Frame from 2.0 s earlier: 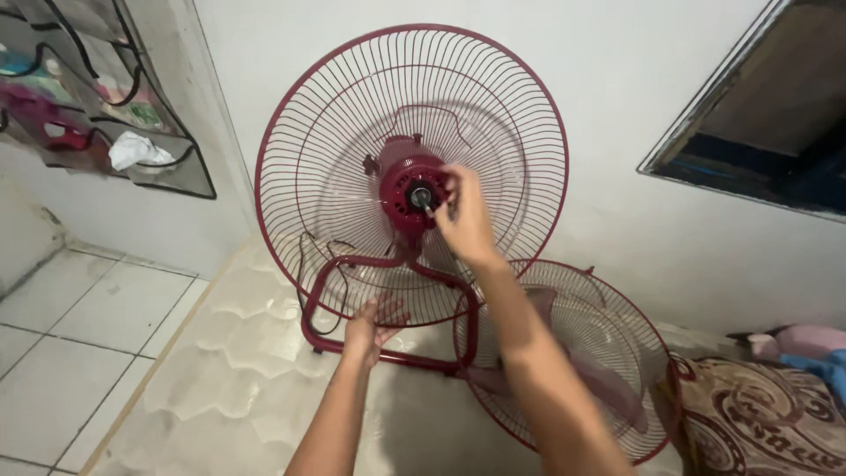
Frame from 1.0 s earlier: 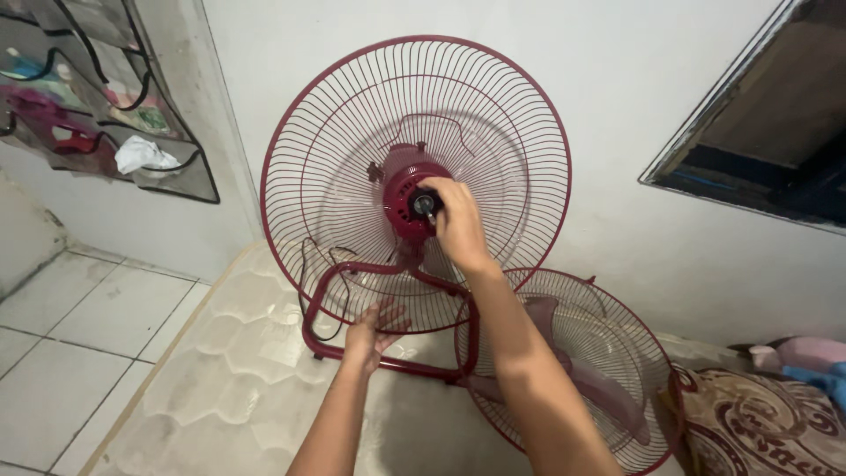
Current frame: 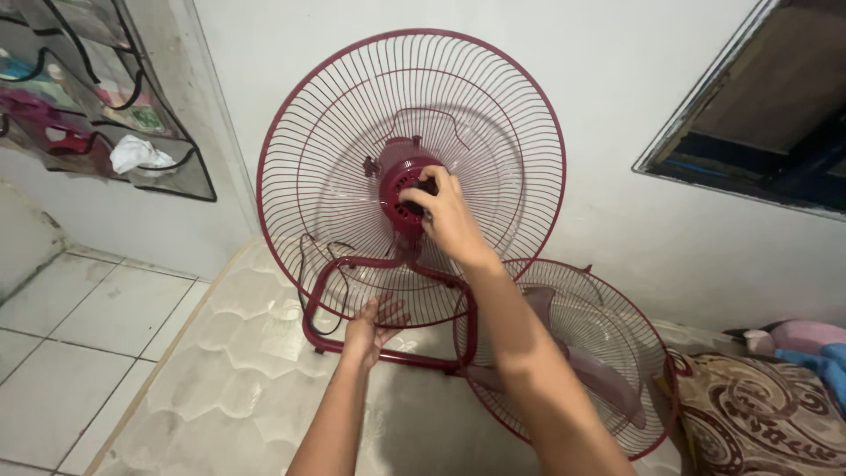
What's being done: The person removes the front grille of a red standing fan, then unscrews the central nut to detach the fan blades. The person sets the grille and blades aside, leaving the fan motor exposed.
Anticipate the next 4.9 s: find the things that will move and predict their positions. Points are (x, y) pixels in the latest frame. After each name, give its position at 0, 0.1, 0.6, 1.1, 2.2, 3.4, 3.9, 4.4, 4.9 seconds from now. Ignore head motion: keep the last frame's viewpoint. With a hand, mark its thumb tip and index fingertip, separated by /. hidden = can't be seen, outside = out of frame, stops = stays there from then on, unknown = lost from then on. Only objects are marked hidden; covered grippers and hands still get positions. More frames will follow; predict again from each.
right hand: (426, 220)/(403, 198) (428, 217)/(402, 203) (399, 208)/(420, 179) (428, 217)/(407, 199) (420, 223)/(407, 193) (430, 216)/(403, 194) (402, 191)/(430, 178) (408, 220)/(397, 202) (401, 205)/(430, 178)

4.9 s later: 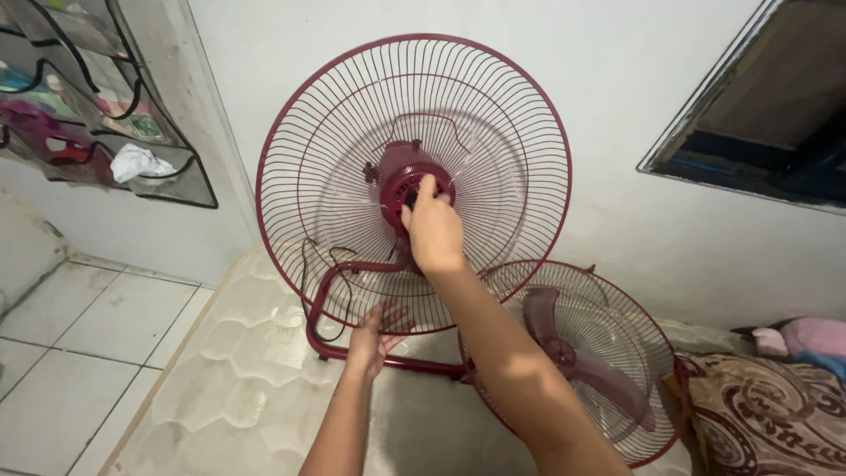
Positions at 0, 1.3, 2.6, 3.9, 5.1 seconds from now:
right hand: (403, 211)/(432, 184) (397, 224)/(400, 192) (406, 222)/(414, 187) (400, 222)/(408, 180) (422, 223)/(414, 193)

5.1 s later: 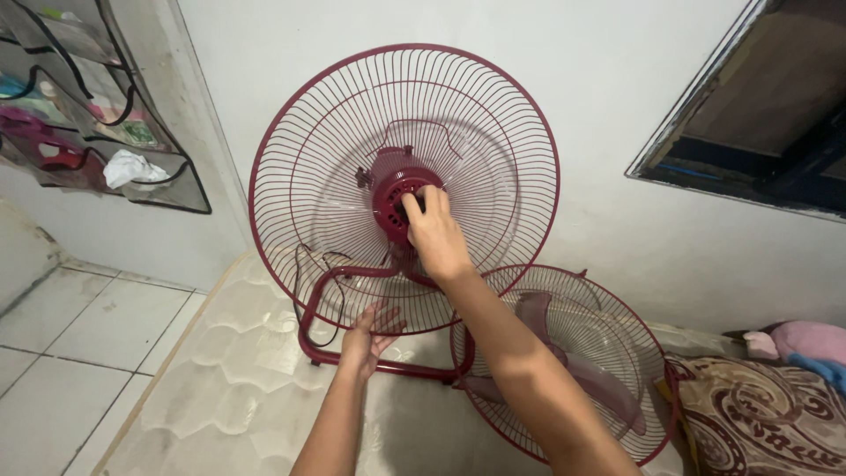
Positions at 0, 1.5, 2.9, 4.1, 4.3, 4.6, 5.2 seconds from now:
black plastic retaining nut: (411, 206) (413, 209) (409, 210) (420, 221) (423, 219) (455, 245) (536, 364)
left hand: (368, 307)/(382, 303) (358, 321)/(367, 315) (356, 321)/(367, 314) (356, 308)/(358, 301) (345, 303)/(347, 291) stops
right hand: (415, 228)/(407, 198) (406, 229)/(412, 191) (418, 232)/(393, 203) (402, 243)/(428, 188) (409, 240)/(411, 198) (434, 250)/(447, 213) (533, 380)/(540, 344)

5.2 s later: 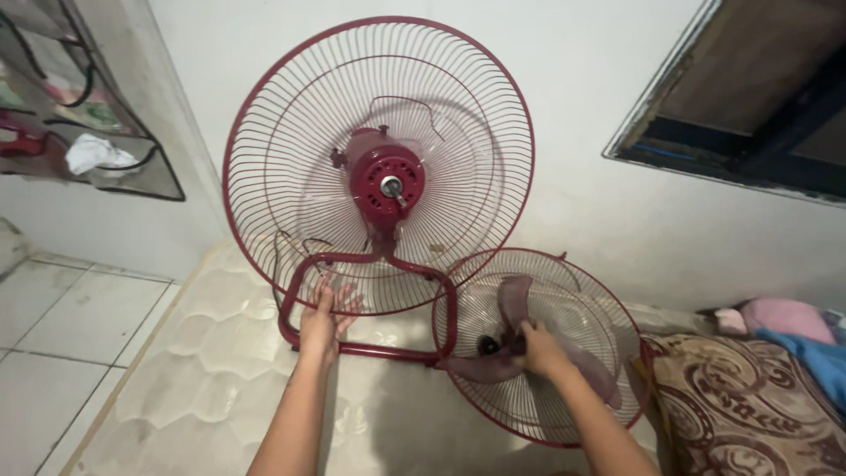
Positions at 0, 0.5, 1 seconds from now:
black plastic retaining nut: (517, 344) (494, 327) (494, 327)
left hand: (327, 289)/(329, 275) (304, 273)/(296, 262) (286, 269)/(281, 250)
right hand: (515, 360)/(521, 324) (495, 270)/(513, 246) (499, 233)/(504, 212)

